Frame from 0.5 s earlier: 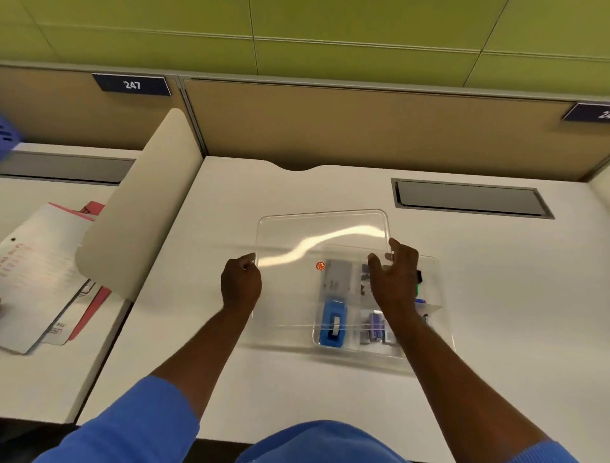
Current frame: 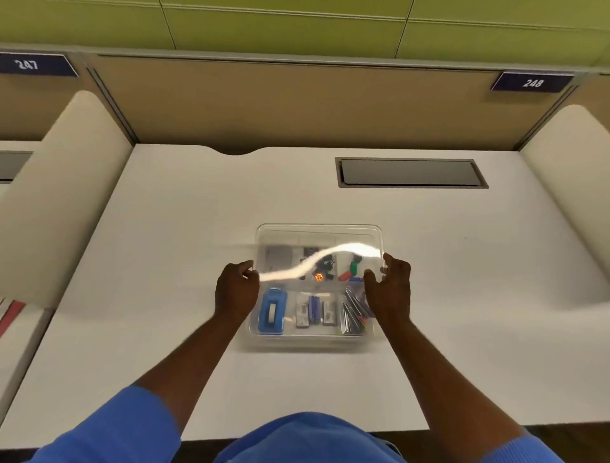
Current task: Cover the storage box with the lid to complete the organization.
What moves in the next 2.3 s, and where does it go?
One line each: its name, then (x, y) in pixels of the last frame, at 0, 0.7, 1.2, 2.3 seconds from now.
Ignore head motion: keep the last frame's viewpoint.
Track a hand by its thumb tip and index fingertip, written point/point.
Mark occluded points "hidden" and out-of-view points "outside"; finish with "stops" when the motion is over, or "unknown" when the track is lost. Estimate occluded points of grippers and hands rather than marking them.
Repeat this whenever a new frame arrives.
left hand: (250, 273)/(250, 263) (253, 275)/(245, 262) (293, 255)/(272, 229) (295, 299)/(274, 260)
right hand: (369, 274)/(384, 258) (368, 281)/(379, 264) (351, 302)/(370, 273) (352, 271)/(372, 244)

